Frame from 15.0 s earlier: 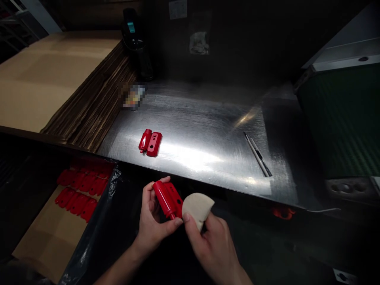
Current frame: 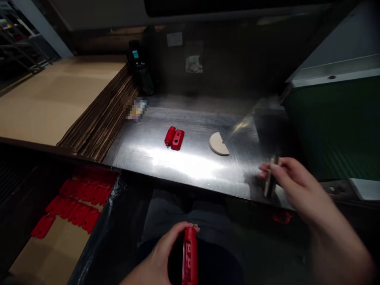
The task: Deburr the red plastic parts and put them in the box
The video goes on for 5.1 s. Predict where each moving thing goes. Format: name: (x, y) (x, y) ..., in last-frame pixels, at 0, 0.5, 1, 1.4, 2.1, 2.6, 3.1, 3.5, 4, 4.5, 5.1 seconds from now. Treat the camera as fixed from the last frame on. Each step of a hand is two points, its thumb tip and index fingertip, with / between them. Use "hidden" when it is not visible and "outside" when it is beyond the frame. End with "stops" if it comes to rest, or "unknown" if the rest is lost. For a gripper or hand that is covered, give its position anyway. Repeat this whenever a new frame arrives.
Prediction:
red plastic part: (190, 257) (186, 281) (186, 278) (186, 277) (185, 284) (185, 283) (183, 274) (182, 270) (182, 267) (181, 264) (181, 255)
white and black utility knife: (271, 177) (198, 257) hidden hidden hidden hidden hidden hidden hidden hidden hidden
left hand: outside/(190, 225) outside/(192, 243) outside/(191, 240) outside/(191, 239) outside/(191, 243) outside/(190, 242) outside/(188, 238) outside/(186, 233) outside/(186, 232) outside/(185, 229) outside/(185, 222)
right hand: (266, 165)/(264, 168) (198, 256)/(193, 273) (195, 253)/(193, 271) (200, 252)/(196, 264) (197, 258)/(193, 270) (196, 260)/(193, 273) (192, 248)/(193, 269) (190, 244)/(191, 264) (190, 242)/(191, 261) (189, 240)/(191, 259) (188, 233)/(191, 252)

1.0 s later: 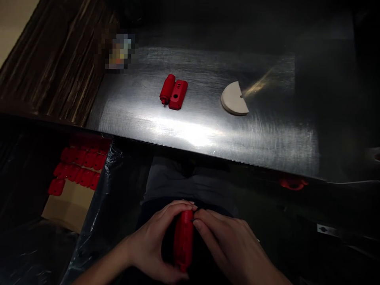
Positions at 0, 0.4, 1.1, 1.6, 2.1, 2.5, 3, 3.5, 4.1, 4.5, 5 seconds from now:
red plastic part: (184, 240) (184, 238) (184, 242) (183, 242) (182, 236) (181, 232) (181, 229) (180, 227) (180, 218) (179, 211) (178, 214)
left hand: (186, 284)/(191, 208) (185, 284)/(191, 207) outside/(190, 210) outside/(190, 209) (183, 284)/(188, 205) (181, 278)/(186, 201) (183, 277)/(185, 200) (182, 271)/(185, 197) (183, 259)/(184, 190) (183, 252)/(184, 185) (181, 257)/(184, 187)
right hand: (195, 219)/(192, 231) (201, 219)/(196, 226) (197, 223)/(193, 230) (195, 224)/(191, 232) (191, 214)/(192, 232) (189, 211)/(190, 228) (190, 209)/(190, 225) (188, 206)/(190, 223) (187, 199)/(191, 215) (188, 194)/(186, 206) (191, 199)/(188, 210)

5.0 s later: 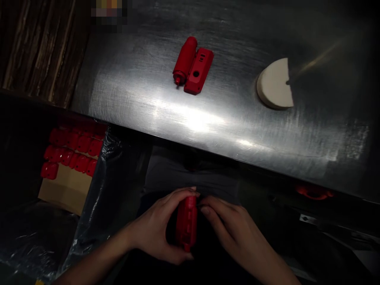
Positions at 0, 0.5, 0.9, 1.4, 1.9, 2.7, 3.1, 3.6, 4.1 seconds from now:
red plastic part: (187, 222) (192, 240) (200, 251) (197, 214) (193, 207) (163, 208) (144, 193) (132, 188) (149, 189)
beige half-round felt pad: (275, 85) (275, 85) (275, 85) (275, 85) (275, 85) (275, 85) (277, 73) (182, 193) (188, 196)
white and black utility knife: hidden hidden (213, 232) (231, 214) (222, 212) (339, 119) (341, 124) (343, 129) (343, 129)
left hand: (190, 267)/(196, 193) (191, 280)/(203, 210) outside/(218, 222) (204, 255)/(189, 183) (188, 228)/(188, 182) (146, 231)/(160, 175) (130, 219)/(139, 161) (154, 220)/(112, 165) (172, 217)/(131, 167)
right hand: (203, 206)/(198, 217) (208, 223)/(203, 233) (220, 235)/(217, 251) (220, 217)/(216, 210) (203, 232)/(205, 185) (328, 109)/(333, 85) (262, 80)/(287, 69) (175, 208)/(177, 214) (190, 205)/(193, 216)

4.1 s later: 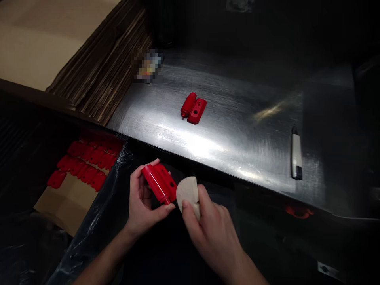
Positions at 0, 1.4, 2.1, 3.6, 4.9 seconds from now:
beige half-round felt pad: (188, 195) (192, 197) (189, 195) (177, 194) (187, 201)
left hand: (175, 207)/(149, 167) (180, 204)/(157, 165) (176, 199)/(156, 164) (164, 196)/(148, 165) (173, 202)/(156, 168)
right hand: (189, 200)/(191, 208) (194, 203)/(194, 211) (190, 200)/(190, 206) (176, 198)/(177, 205) (187, 206)/(185, 210)

